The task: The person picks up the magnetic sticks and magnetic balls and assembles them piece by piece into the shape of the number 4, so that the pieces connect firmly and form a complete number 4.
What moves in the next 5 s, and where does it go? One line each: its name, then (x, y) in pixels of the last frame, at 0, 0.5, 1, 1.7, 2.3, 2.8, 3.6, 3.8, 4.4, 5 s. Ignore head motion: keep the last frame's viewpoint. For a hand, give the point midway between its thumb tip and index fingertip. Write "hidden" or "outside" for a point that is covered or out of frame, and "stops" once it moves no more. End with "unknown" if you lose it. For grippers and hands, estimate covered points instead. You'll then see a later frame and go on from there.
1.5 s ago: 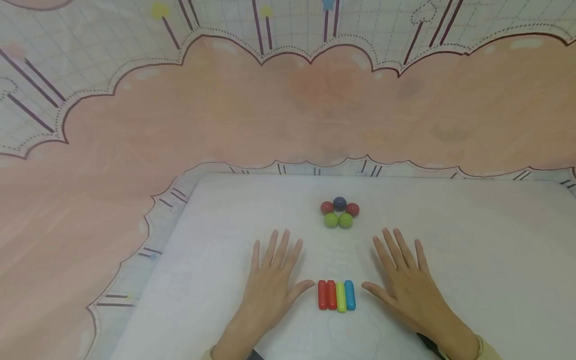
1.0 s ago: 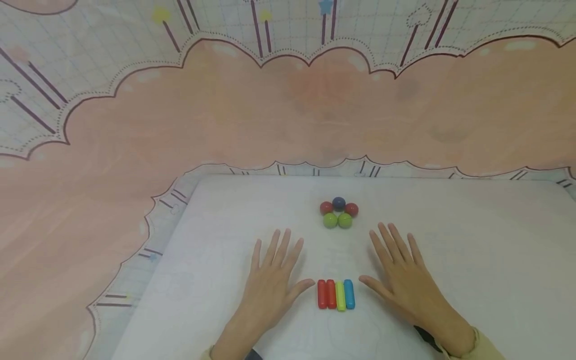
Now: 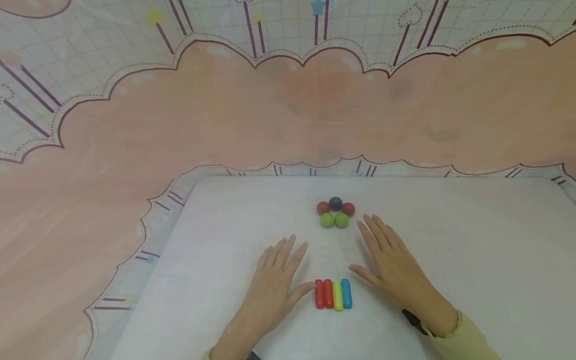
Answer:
left hand: (305, 265) (307, 266) (310, 269) (314, 280) (315, 289) (317, 294) stops
right hand: (348, 247) (345, 243) (341, 239) (337, 234) (332, 231) (332, 230) (332, 225) (331, 224) (332, 222) (332, 219)

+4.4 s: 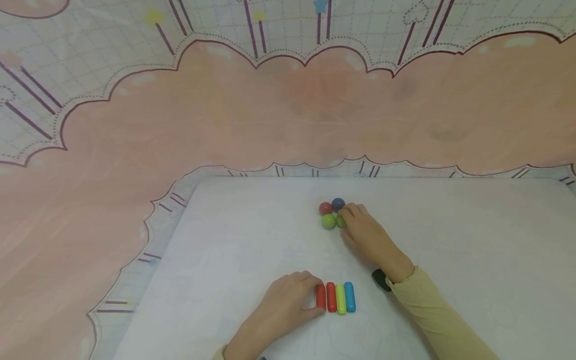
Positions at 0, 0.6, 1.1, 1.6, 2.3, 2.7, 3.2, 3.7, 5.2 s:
red magnetic stick: (321, 297) (321, 297) (321, 298) (321, 296) (321, 295) (319, 294) (317, 288) (316, 282) (321, 263)
green magnetic ball: (341, 221) (341, 220) (341, 223) (342, 225) (346, 228) (350, 229) (354, 233) (355, 235) (353, 243)
left hand: (317, 301) (317, 300) (318, 302) (317, 300) (318, 299) (316, 298) (315, 292) (313, 285) (317, 265)
right hand: (334, 223) (335, 220) (334, 222) (334, 224) (338, 227) (342, 230) (346, 234) (347, 237) (344, 245)

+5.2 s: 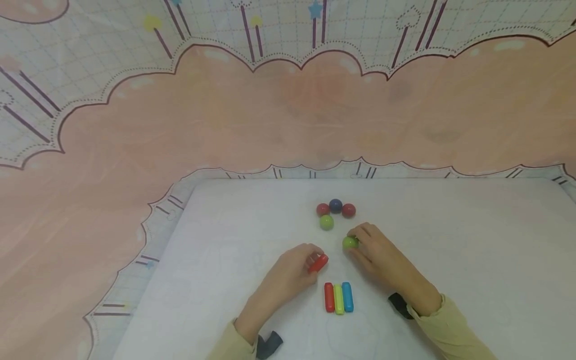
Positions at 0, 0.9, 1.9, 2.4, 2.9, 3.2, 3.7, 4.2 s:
red magnetic stick: (319, 264) (323, 260) (328, 259) (330, 257) (334, 256) stops
left hand: (315, 265) (318, 262) (323, 260) (323, 258) (322, 254) (320, 247) (318, 237) (318, 227)

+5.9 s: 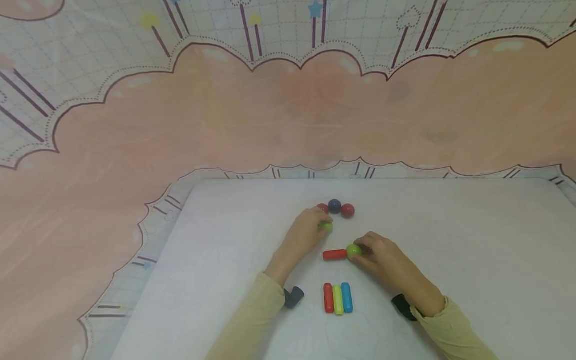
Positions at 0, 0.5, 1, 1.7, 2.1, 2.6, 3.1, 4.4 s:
green magnetic ball: (327, 226) (325, 228) (323, 232) (314, 240) (314, 246) stops
left hand: (323, 227) (322, 228) (319, 232) (311, 240) (312, 245) (313, 249) stops

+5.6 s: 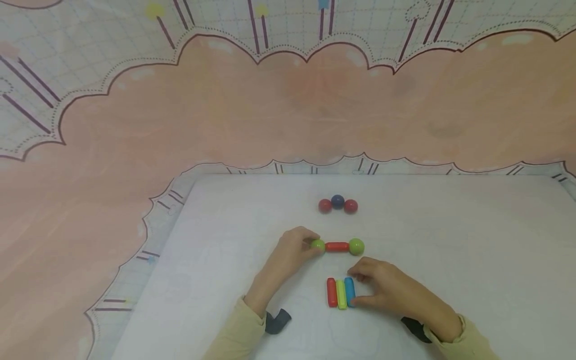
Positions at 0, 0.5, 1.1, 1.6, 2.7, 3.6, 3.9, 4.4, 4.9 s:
blue magnetic stick: (350, 291) (351, 291) (351, 290) (351, 284) (350, 281) (348, 277) (346, 273) (342, 265) (338, 254)
right hand: (341, 290) (341, 292) (342, 290) (343, 284) (342, 280) (339, 272) (338, 267) (334, 258) (331, 249)

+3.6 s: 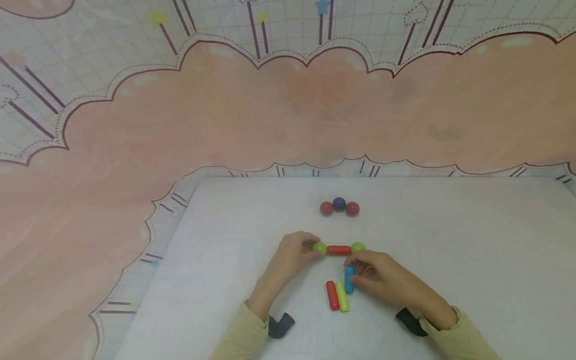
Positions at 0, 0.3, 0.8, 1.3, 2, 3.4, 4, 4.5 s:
blue magnetic stick: (349, 280) (347, 276) (343, 267) (339, 257) (332, 242) (322, 233) stops
right hand: (340, 275) (339, 270) (335, 261) (332, 251) (325, 237) (315, 228) stops

